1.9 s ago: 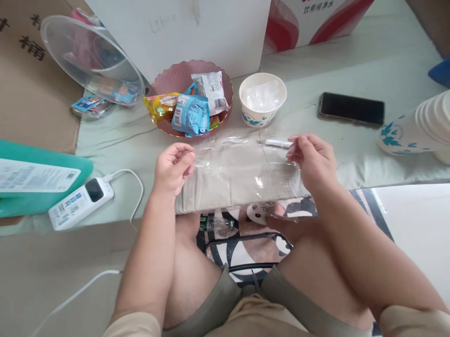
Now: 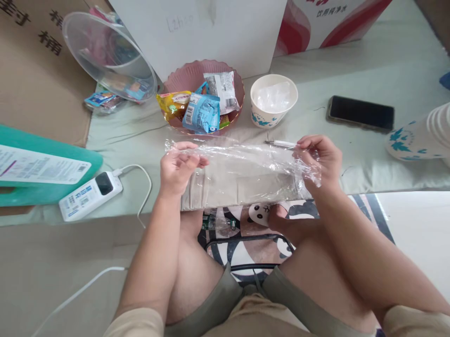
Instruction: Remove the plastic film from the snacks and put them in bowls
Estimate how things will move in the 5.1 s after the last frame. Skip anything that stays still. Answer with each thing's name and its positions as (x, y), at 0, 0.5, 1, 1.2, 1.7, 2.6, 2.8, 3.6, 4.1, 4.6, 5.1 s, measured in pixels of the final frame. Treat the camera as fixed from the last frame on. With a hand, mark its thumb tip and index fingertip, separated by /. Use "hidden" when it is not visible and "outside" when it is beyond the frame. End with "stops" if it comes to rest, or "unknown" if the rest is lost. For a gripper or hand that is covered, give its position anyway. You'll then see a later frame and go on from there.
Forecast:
clear plastic film: (246, 161) (253, 170) (253, 171) (252, 169) (251, 175) (244, 172) (242, 172) (248, 188) (246, 180) (252, 180) (253, 184)
left hand: (206, 158)/(198, 150) (202, 161)/(190, 158) (198, 156)/(186, 154) (192, 149)/(187, 143) (203, 160)/(193, 142) (237, 183)/(244, 165) (232, 181)/(237, 161) (185, 166)/(194, 170) (238, 185)/(238, 187) (236, 200)/(239, 199) (237, 173)/(235, 169)
right hand: (295, 148)/(301, 150) (297, 144)/(303, 140) (298, 146)/(306, 149) (297, 147)/(304, 149) (296, 157)/(294, 157) (243, 193)/(238, 168) (239, 207)/(236, 174) (242, 209)/(235, 212) (253, 196)/(254, 192) (272, 182)/(269, 171) (272, 177)/(268, 159)

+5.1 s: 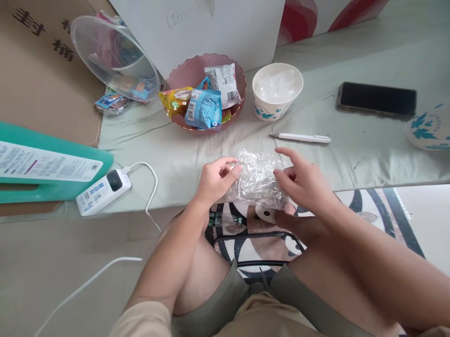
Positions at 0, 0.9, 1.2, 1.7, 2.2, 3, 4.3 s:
clear plastic film: (256, 178) (267, 178) (251, 176) (256, 174) (255, 163) (257, 170) (269, 87)
left hand: (239, 168)/(238, 163) (251, 188)/(262, 175) (234, 180)/(246, 165) (239, 185)/(247, 173) (236, 160)/(234, 157) (257, 167)/(255, 170) (262, 154)/(257, 151)
right hand: (276, 171)/(272, 152) (288, 167)/(285, 143) (264, 204)/(254, 175) (276, 185)/(266, 184) (281, 157)/(277, 142) (260, 169)/(262, 174) (285, 92)/(277, 94)

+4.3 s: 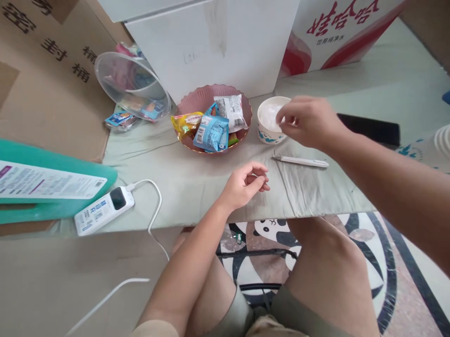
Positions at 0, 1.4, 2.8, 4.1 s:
clear plastic film: (122, 123) (122, 123) hidden (260, 177)
blue and brown snack packet: (120, 120) (120, 120) hidden (260, 177)
white utility knife: (301, 161) (301, 161) (301, 161) (296, 174)
yellow snack packet: (186, 123) (182, 109) (205, 110) (205, 110)
left hand: (270, 180)/(264, 175) (222, 177)/(225, 177) (192, 170)/(196, 175) (252, 175)/(245, 161)
right hand: (290, 124)/(283, 126) (192, 119)/(172, 102) unknown

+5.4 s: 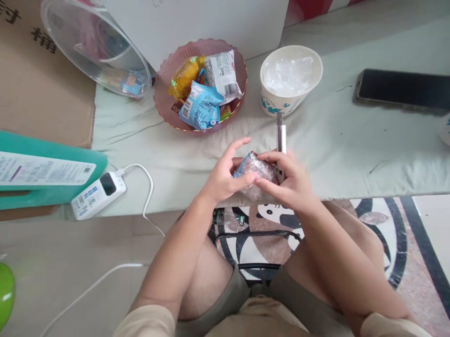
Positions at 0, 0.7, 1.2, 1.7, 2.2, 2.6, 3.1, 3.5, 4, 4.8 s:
clear plastic film: (256, 175) (238, 148) (245, 150) (236, 145) (258, 168) (249, 164) (261, 161) (262, 164) (242, 159) (234, 157)
blue and brown snack packet: (255, 173) (237, 146) (244, 147) (235, 144) (257, 168) (262, 169) (258, 163) (259, 164) (252, 163) (264, 170)
white utility knife: (281, 140) (279, 150) (260, 154) (282, 165) (310, 147) (314, 151) stops
left hand: (258, 177)/(251, 140) (237, 151)/(226, 140) (248, 159)/(233, 148) (228, 153)/(212, 149) (251, 162)/(240, 160) (236, 157)/(229, 165) (212, 160)/(202, 147) (229, 160)/(228, 165) (207, 141)/(213, 157) (181, 126)/(190, 142)
right hand: (257, 178)/(260, 159) (275, 166)/(278, 149) (268, 168)/(263, 161) (290, 170)/(284, 167) (310, 151)/(308, 141) (268, 172)/(261, 166) (337, 155)/(335, 140) (310, 153)/(297, 152) (262, 179)/(241, 165) (283, 177)/(266, 162)

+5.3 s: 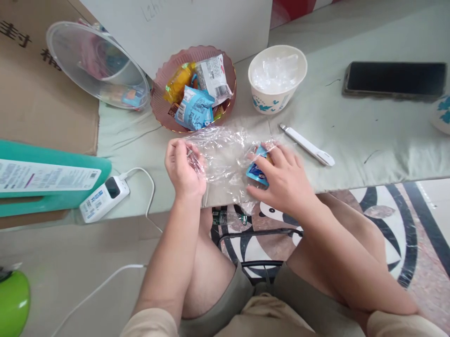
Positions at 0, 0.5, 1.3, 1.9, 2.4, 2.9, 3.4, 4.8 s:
clear plastic film: (224, 159) (225, 168) (227, 166) (231, 176) (211, 177) (211, 179) (255, 163) (247, 157)
blue and brown snack packet: (259, 167) (264, 165) (287, 157) (287, 118) (163, 108) stops
left hand: (180, 137)/(186, 149) (170, 133)/(173, 152) (162, 132)/(169, 151) (173, 136)/(177, 151) (166, 135)/(174, 154) (195, 145)/(199, 156) (216, 148)/(208, 138) (176, 145)/(175, 148)
right hand: (253, 180)/(252, 159) (257, 175)/(257, 158) (278, 166)/(277, 168) (273, 102)/(276, 102) (151, 107)/(144, 100) (243, 183)/(241, 169) unknown

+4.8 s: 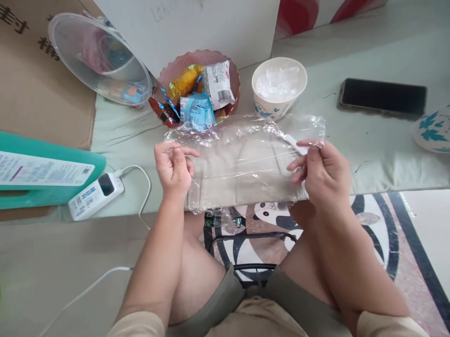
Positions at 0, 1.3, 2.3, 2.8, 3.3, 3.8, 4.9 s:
clear plastic film: (247, 161) (258, 171) (251, 177) (263, 166) (239, 180) (247, 151) (250, 182)
left hand: (178, 145)/(177, 149) (196, 154)/(186, 167) (190, 152)/(182, 160) (207, 164)/(202, 152) (208, 175)/(207, 156) (210, 169)/(249, 162) (238, 172)/(245, 158)
right hand: (303, 142)/(294, 147) (312, 156)/(319, 153) (301, 159)/(308, 163) (341, 154)/(342, 130) (245, 168)/(232, 158) (251, 160)/(267, 163) (262, 171)/(250, 164)

